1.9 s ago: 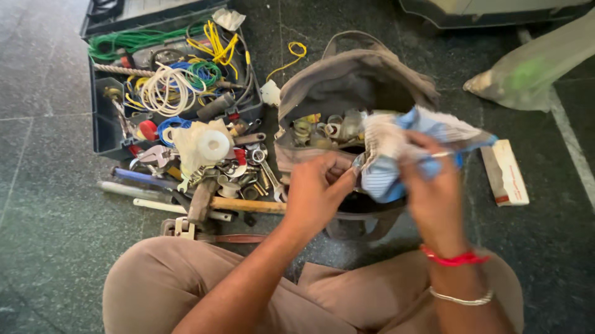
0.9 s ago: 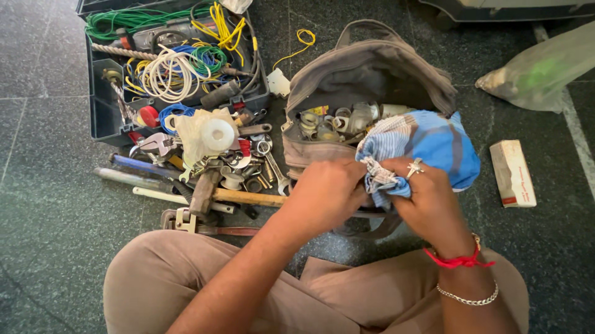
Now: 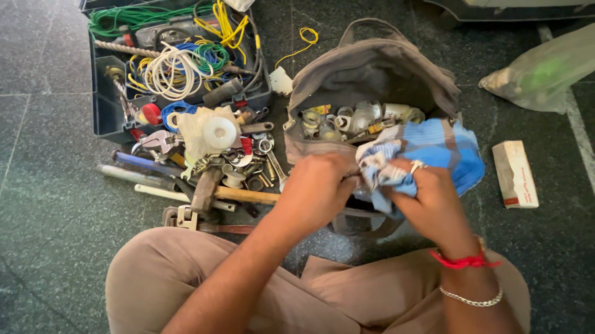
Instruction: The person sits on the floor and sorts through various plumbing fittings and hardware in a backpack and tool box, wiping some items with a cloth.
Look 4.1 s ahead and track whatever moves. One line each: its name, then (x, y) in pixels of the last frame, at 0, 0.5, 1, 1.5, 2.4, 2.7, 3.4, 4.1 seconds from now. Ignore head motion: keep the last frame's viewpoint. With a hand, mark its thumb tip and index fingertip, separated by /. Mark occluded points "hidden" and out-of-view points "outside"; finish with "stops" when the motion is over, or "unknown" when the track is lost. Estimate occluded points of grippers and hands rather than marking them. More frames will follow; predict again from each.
blue and white checked cloth: (420, 160) (417, 167) (408, 172) (414, 167) (418, 167) (411, 170) (419, 171) (424, 165)
round chrome flange: (361, 158) (355, 160) (355, 159) hidden hidden (357, 152) (365, 152) (375, 162)
left hand: (357, 178)/(357, 174) (355, 164)/(353, 162) (349, 161)/(343, 163) (349, 177)/(351, 171) (360, 166)/(358, 161) (356, 153)/(349, 152) (354, 156)/(359, 145) (364, 159)/(363, 152)
right hand: (386, 188)/(386, 165) (370, 175)/(363, 164) (360, 178)/(356, 167) (376, 180)/(373, 165) (385, 171)/(380, 160) (367, 174)/(361, 165) (380, 168)/(378, 154) (399, 163)/(385, 148)

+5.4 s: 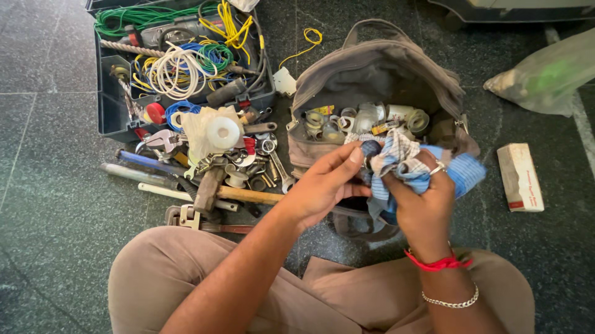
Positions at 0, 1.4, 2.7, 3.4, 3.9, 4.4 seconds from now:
blue and white checked cloth: (418, 171) (413, 164) (411, 172) (397, 156) (417, 164) (451, 168)
round chrome flange: (368, 154) (358, 158) (284, 122) (236, 129) (214, 133) (214, 133)
left hand: (354, 152)/(376, 151) (360, 184)/(353, 119) (296, 143)/(272, 95) (208, 116)/(202, 101) (259, 117)/(237, 79) (358, 199)/(366, 176)
right hand: (384, 170)/(391, 153) (414, 154)/(411, 144) (395, 160)/(399, 147) (384, 152)/(392, 142) (408, 152)/(412, 140) (455, 169)/(452, 155)

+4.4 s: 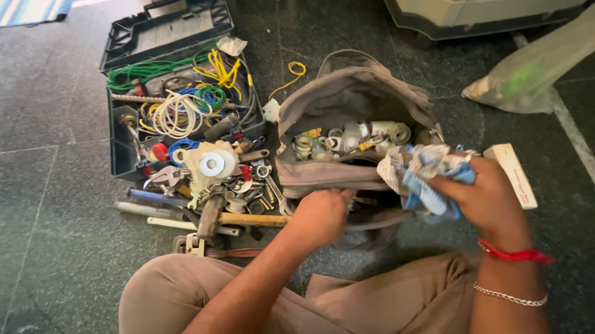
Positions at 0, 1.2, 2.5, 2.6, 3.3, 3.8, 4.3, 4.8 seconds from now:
blue and white checked cloth: (428, 176) (421, 165) (423, 166) (425, 167) (414, 168) (405, 174) (410, 165) (409, 168)
round chrome flange: hidden hidden (361, 192) (363, 196) (361, 195) (359, 194) (353, 181) (337, 170)
left hand: (346, 214)/(352, 191) (352, 191)/(349, 192) (361, 200)/(355, 196) (362, 201)/(358, 198) (355, 183)/(357, 190) (352, 181)/(352, 193) (344, 179)/(346, 182) (330, 165)/(335, 168)
right hand: (431, 177)/(428, 164) (419, 168)/(419, 158) (421, 170)/(420, 161) (421, 171)/(421, 160) (358, 211)/(366, 176) (368, 205)/(366, 171) (394, 178)/(401, 146) (359, 187)/(384, 156)

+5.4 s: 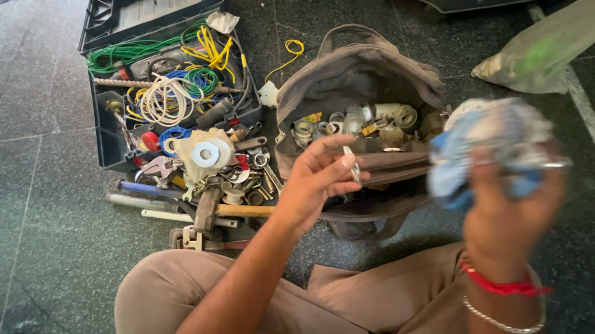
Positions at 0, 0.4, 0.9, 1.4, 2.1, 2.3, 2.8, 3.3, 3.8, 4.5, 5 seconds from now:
blue and white checked cloth: (485, 148) (420, 164) (419, 165) (435, 164) (442, 161) (428, 161) (443, 160) (441, 156) (438, 146) (405, 162) (414, 143)
round chrome flange: (352, 165) (365, 168) (360, 166) (346, 160) (351, 199) (383, 210) (281, 148) (220, 117) (309, 125) (344, 138) (370, 148)
left hand: (348, 161)/(351, 145) (353, 166)/(359, 159) (352, 165)/(352, 161) (337, 158)/(340, 151) (353, 198)/(363, 184) (380, 209)/(391, 194) (274, 143)/(279, 127) (214, 116)/(172, 99) (304, 125)/(292, 104) (366, 158)/(371, 146) (357, 150)/(361, 133)
right hand: (470, 157)/(496, 137) (402, 163)/(407, 147) (403, 163)/(406, 152) (427, 154)/(431, 139) (441, 151)/(447, 135) (418, 157)/(421, 136) (446, 150)/(454, 138) (430, 144)/(429, 149) (449, 135)/(442, 154) (384, 158)/(380, 144) (417, 148)/(418, 124)

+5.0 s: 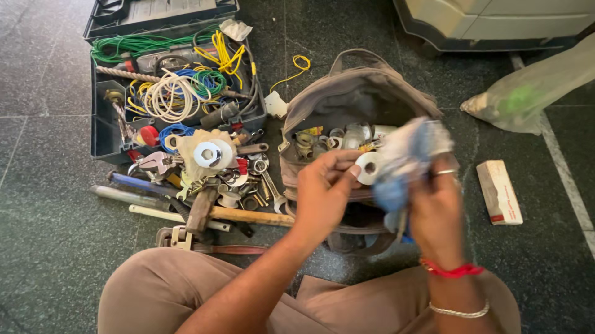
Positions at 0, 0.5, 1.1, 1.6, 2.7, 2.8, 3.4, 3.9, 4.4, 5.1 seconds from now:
blue and white checked cloth: (409, 167) (405, 166) (390, 183) (391, 187) (391, 185) (391, 186) (385, 182) (410, 196) (410, 212) (413, 203)
round chrome flange: (369, 168) (389, 161) hidden hidden hidden hidden hidden (388, 156) (375, 175) (375, 168)
left hand: (357, 169)/(362, 154) (399, 203)/(369, 155) (363, 168)/(364, 163) (377, 186)/(366, 153) (367, 187)/(365, 171) (366, 186)/(366, 169) (363, 177)/(354, 168) (383, 184)/(382, 171) (366, 175)/(365, 171) (364, 171)/(364, 173)
right hand: (412, 172)/(413, 150) (405, 169)/(397, 164) (389, 172)/(378, 179) (384, 183)/(378, 167) (384, 181)/(386, 175) (384, 181)/(389, 184) (391, 171)/(384, 160) (400, 172)/(389, 171) (390, 183)/(383, 179) (398, 175)/(396, 167)

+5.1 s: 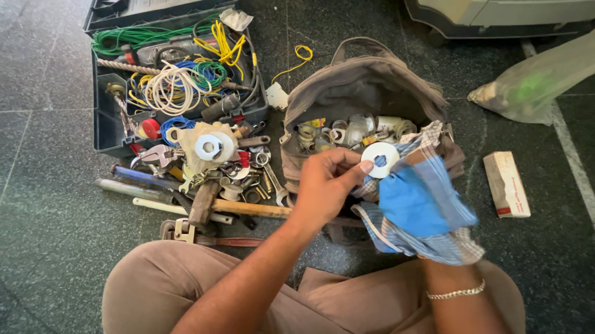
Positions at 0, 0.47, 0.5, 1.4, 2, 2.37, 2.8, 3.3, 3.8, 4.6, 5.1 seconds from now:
blue and white checked cloth: (418, 197) (399, 195) (399, 195) (384, 202) (370, 206) (372, 209) (370, 207) (375, 184) (375, 207) (381, 206) (382, 204)
round chrome flange: (380, 161) (376, 155) (377, 155) (358, 155) (357, 151) (360, 154) (360, 152) (359, 151) (358, 149) (360, 149) (357, 145)
left hand: (369, 164)/(369, 166) (372, 163)/(375, 140) (373, 164)/(376, 139) (346, 151)/(367, 142) (351, 159)/(365, 137) (356, 165)/(372, 143) (356, 166)/(372, 139) (364, 173)/(378, 148) (353, 160)/(368, 138) (356, 162)/(370, 140) (355, 157)/(364, 132)
right hand: (403, 169)/(401, 160) (392, 173)/(391, 159) (389, 175)/(389, 161) (395, 183)/(399, 164) (365, 201)/(362, 193) (374, 199)/(358, 162) (374, 194)/(369, 155) (380, 183)/(379, 167) (360, 208)/(363, 189) (367, 196)/(361, 176) (389, 189)/(370, 177)

